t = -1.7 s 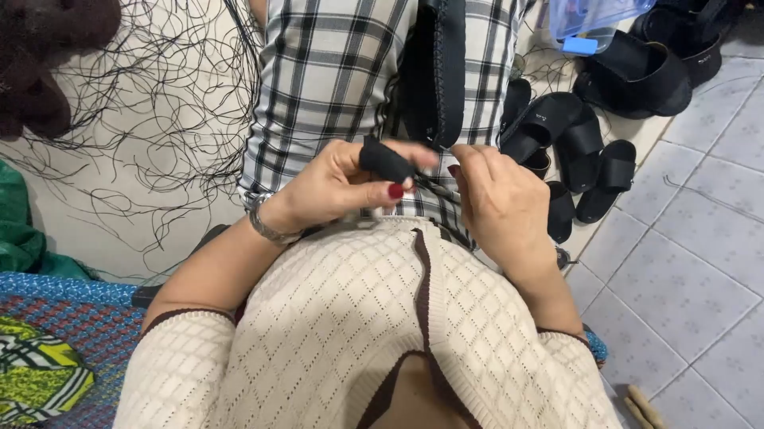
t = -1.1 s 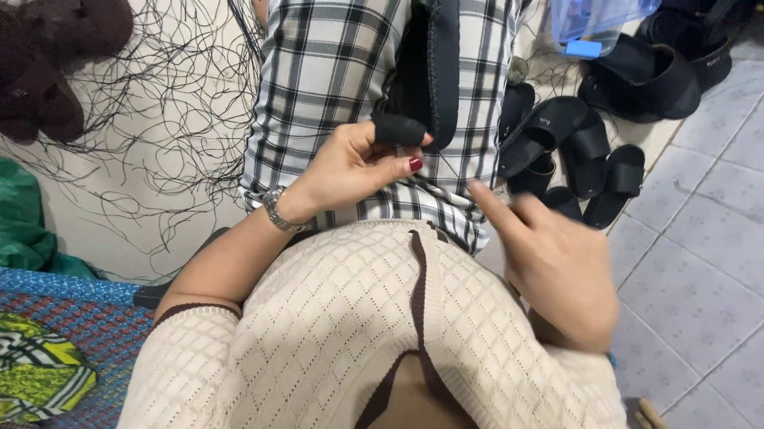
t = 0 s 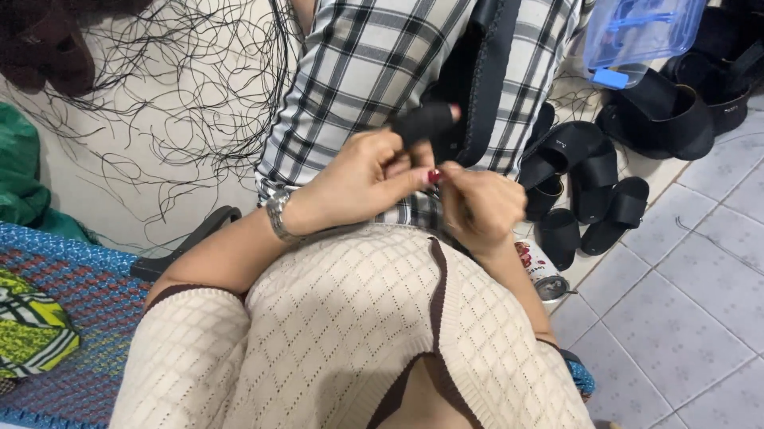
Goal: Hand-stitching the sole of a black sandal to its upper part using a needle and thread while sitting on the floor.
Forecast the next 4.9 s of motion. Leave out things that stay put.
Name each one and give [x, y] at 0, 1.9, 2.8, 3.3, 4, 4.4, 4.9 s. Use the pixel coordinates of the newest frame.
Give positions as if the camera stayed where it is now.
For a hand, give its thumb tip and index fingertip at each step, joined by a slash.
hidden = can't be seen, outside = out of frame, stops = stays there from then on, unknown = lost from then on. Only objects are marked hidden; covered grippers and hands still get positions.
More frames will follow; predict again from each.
black sandal with yellow sole label: [480, 77] [480, 77] [463, 81] [453, 81] [465, 81] stops
stitching awl with wooden handle: hidden [483, 168] [495, 170] [471, 158] [482, 172] [476, 169] [478, 166]
black stitching thread: [439, 176] hidden hidden hidden [426, 153] [406, 207] [382, 133]
left hand: [432, 178]/[415, 178] [195, 24]/[169, 34] [455, 134]/[443, 121] [449, 139]/[425, 119] [391, 169]/[390, 164] [374, 222]/[386, 218] [318, 110]/[302, 105]
right hand: [453, 169]/[445, 167] [491, 186]/[476, 151] [496, 187]/[464, 148] [470, 168]/[462, 146] [481, 172]/[480, 161] stops

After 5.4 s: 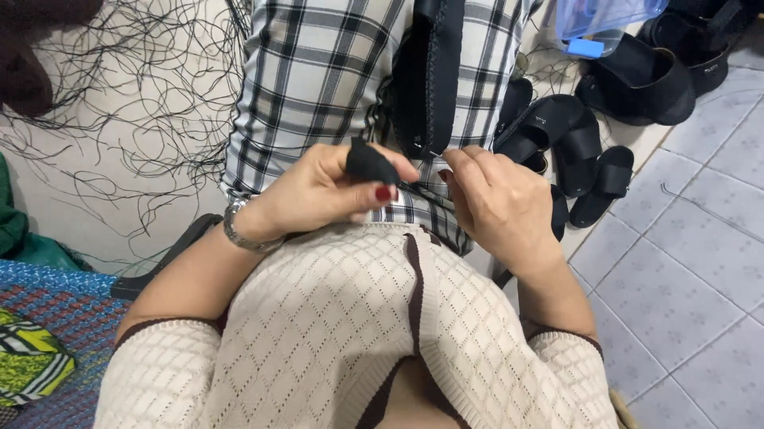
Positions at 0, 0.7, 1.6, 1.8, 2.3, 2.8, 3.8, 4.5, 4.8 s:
stitching awl with wooden handle: [449, 164] hidden [507, 204] [481, 216] [497, 227] [733, 210] hidden [475, 163] [465, 165]
black stitching thread: [412, 179] hidden [458, 176] [414, 185] [415, 193] [663, 177] hidden hidden hidden
left hand: [388, 193]/[401, 179] [402, 178]/[409, 159] [418, 161]/[412, 157] [363, 142]/[358, 143] [380, 144]/[378, 148] [157, 21]/[146, 55] [373, 144]/[339, 146] [430, 145]/[396, 130] [437, 141]/[403, 131]
right hand: [448, 168]/[447, 153] [498, 204]/[463, 182] [476, 192]/[467, 193] [448, 212]/[476, 146] [454, 229]/[445, 227] [726, 173]/[750, 164] [435, 256]/[402, 248] [477, 175]/[441, 141] [476, 175]/[447, 141]

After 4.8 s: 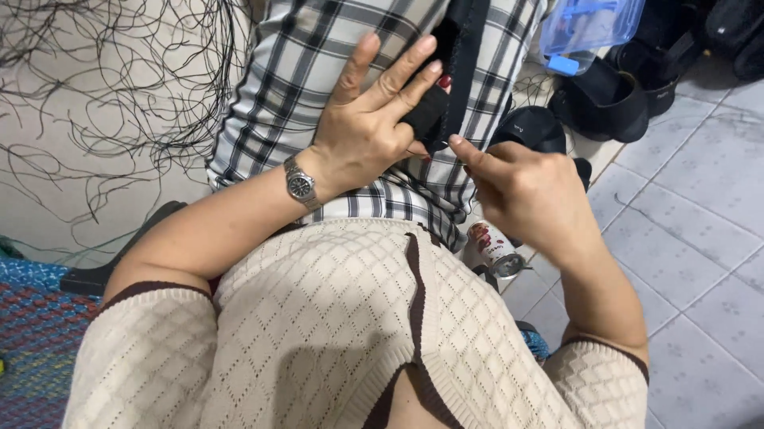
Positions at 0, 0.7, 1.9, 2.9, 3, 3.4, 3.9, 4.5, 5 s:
black sandal with yellow sole label: [457, 60] [445, 69] [451, 63] [442, 46] [437, 46] [409, 38] [404, 90] [395, 85] [392, 81]
stitching awl with wooden handle: [475, 161] [457, 153] [552, 176] [502, 189] [504, 202] [462, 188] [418, 174] [398, 170] [392, 169]
black stitching thread: hidden hidden hidden hidden hidden hidden [400, 163] [407, 128] [407, 128]
left hand: [447, 135]/[412, 123] [397, 192]/[386, 180] [437, 146]/[437, 124] [420, 163]/[387, 143] [434, 157]/[383, 136] [403, 143]/[383, 132] [375, 182]/[361, 174] [368, 172]/[336, 176] [369, 172]/[338, 171]
right hand: [485, 172]/[459, 136] [463, 160]/[463, 147] [520, 160]/[520, 156] [465, 174]/[460, 173] [467, 197]/[451, 198] [531, 133]/[549, 109] [420, 186]/[408, 152] [406, 181]/[380, 157] [401, 180]/[375, 155]

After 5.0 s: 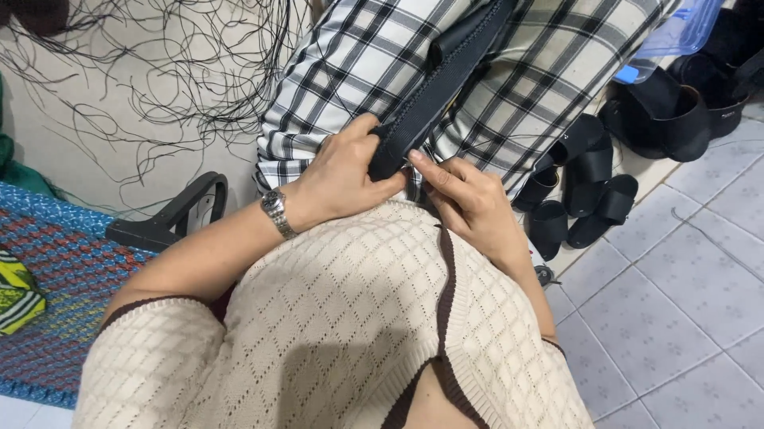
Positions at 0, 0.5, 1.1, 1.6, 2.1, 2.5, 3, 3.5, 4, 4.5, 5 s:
black sandal with yellow sole label: [442, 86] [442, 68] [446, 78] [440, 78] [449, 81] [449, 81] [449, 81] [450, 85] [441, 90] [441, 84] [434, 88]
stitching awl with wooden handle: [425, 174] [422, 168] [429, 176] [426, 173] [440, 171] [435, 173] [426, 171] [428, 185] [529, 196] [501, 188] [485, 189]
black stitching thread: [446, 133] hidden hidden hidden [377, 140] [377, 143] [379, 145] [419, 164] [458, 182] [456, 176] [444, 193]
left hand: [401, 174]/[369, 169] [401, 177]/[386, 159] [406, 178]/[390, 160] [402, 175]/[388, 156] [353, 174]/[348, 171] [356, 179]/[357, 160] [362, 162]/[366, 140] [392, 174]/[364, 162] [279, 95]/[272, 63] [421, 178]/[421, 99] [420, 172]/[405, 130]
right hand: [432, 186]/[410, 158] [426, 182]/[409, 154] [438, 195]/[420, 161] [420, 181]/[411, 156] [428, 177]/[425, 154] [423, 181]/[423, 158] [416, 180]/[415, 157] [435, 202]/[424, 166] [486, 193]/[500, 176] [466, 203]/[474, 181] [455, 204]/[450, 198]

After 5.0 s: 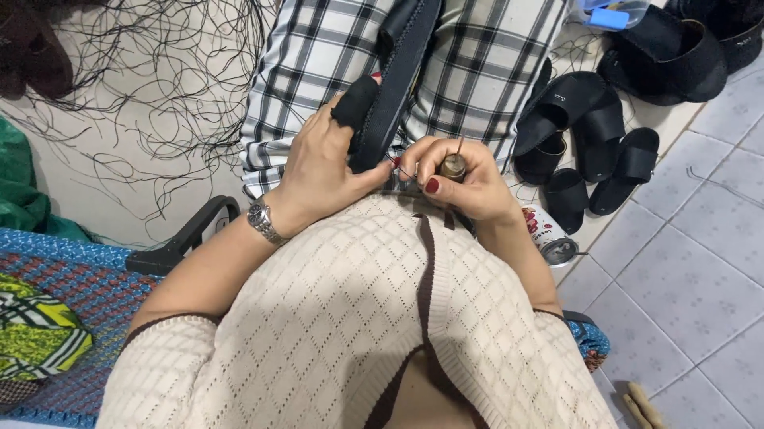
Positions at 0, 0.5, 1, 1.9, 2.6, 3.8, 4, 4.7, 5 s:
black sandal with yellow sole label: [394, 74] [395, 74] [386, 69] [390, 61] [392, 55] [384, 62] [390, 59] [372, 71] [378, 67]
stitching awl with wooden handle: [454, 166] [435, 190] [415, 177] [382, 154] [375, 151] [386, 153] [383, 150] [417, 164] [431, 169]
black stitching thread: [408, 175] [405, 186] hidden hidden hidden [328, 132] [339, 137] [371, 152] [384, 157]
left hand: [392, 160]/[370, 121] [389, 163]/[373, 130] [371, 157]/[338, 151] [370, 152]/[339, 160] [375, 150]/[341, 153] [313, 147]/[313, 130] [336, 170]/[330, 157] [330, 143]/[316, 134] [329, 144]/[315, 121]
right hand: [425, 185]/[422, 180] [422, 204]/[423, 173] [464, 178]/[445, 145] [390, 161]/[360, 137] [376, 150]/[356, 131] [375, 154]/[368, 140] [369, 156]/[363, 138] [428, 182]/[406, 171] [398, 177]/[401, 158]

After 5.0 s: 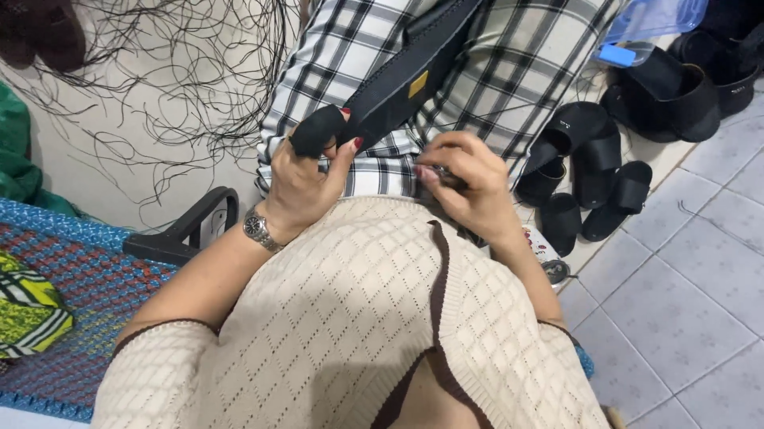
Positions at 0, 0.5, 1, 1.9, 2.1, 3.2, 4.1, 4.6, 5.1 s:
black sandal with yellow sole label: [408, 74] [412, 73] [416, 75] outside [373, 35] [430, 90] [430, 88] [545, 117] [481, 115]
stitching awl with wooden handle: [449, 176] [450, 163] [517, 117] [594, 64] [577, 59] hidden [557, 103] stops
red thread snips: hidden hidden hidden hidden hidden [540, 15] [625, 97] [562, 238] [542, 160]
black stitching thread: [403, 161] [401, 164] [429, 136] hidden hidden hidden hidden hidden [573, 137]
left hand: [351, 143]/[342, 119] [372, 150]/[354, 103] [379, 153]/[363, 103] [239, 152]/[229, 93] [254, 156]/[257, 78] [343, 134]/[351, 81] [344, 126]/[341, 88] [476, 161]/[486, 141] [594, 57]/[634, 76]
right hand: [416, 181]/[421, 163] [416, 177]/[419, 173] [454, 171]/[446, 161] [584, 80]/[598, 60] [563, 74]/[573, 56] [553, 67]/[557, 56] [568, 119]/[627, 38] [548, 229]/[540, 217] [534, 159]/[555, 133]

